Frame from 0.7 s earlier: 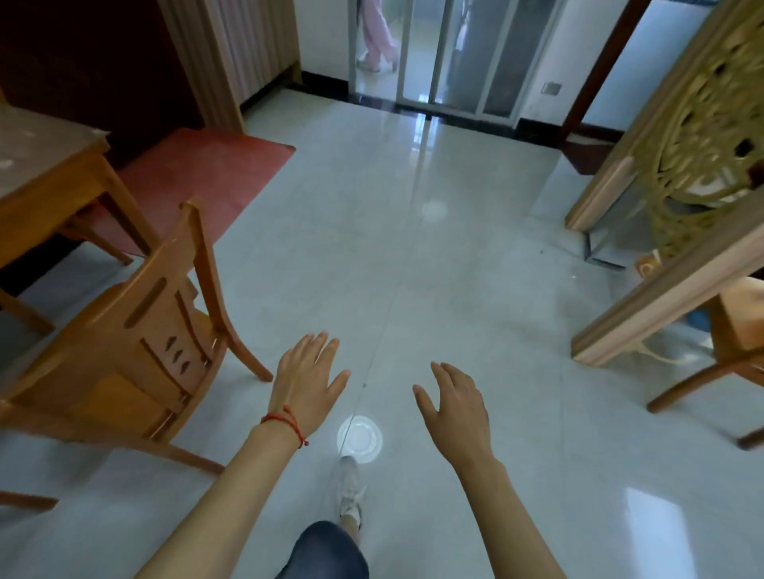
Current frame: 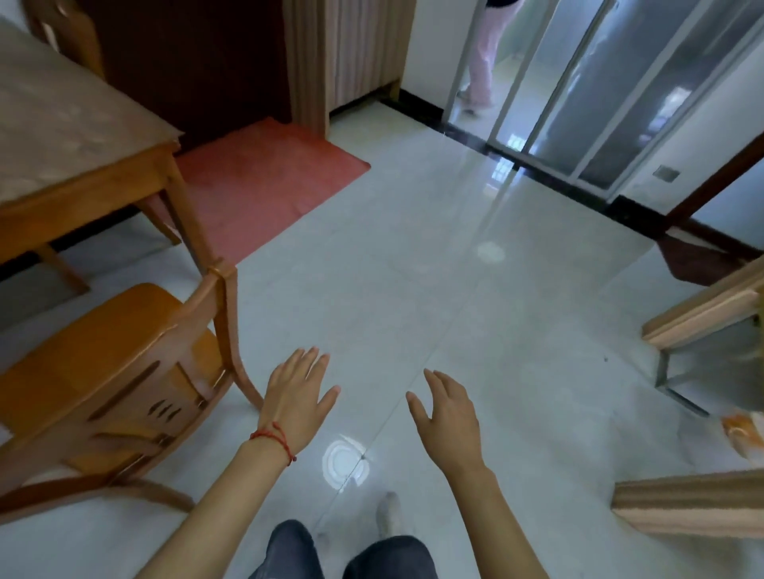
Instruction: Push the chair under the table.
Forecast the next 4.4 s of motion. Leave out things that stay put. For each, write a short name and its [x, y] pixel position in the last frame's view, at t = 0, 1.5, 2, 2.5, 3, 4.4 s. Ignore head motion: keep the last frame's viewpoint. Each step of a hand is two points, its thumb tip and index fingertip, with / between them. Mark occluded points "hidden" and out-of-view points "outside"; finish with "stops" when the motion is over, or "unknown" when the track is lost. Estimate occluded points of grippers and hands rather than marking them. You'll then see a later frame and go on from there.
wooden chair: [125, 388] [146, 385] [137, 382] [108, 355] [77, 326] [44, 297]
left hand: [336, 380]/[324, 347] [18, 425]/[45, 444] outside/[15, 434] outside outside outside
right hand: [411, 390]/[427, 366] [153, 321]/[172, 334] [128, 316]/[140, 332] [81, 274]/[100, 294] [21, 226]/[42, 241] outside

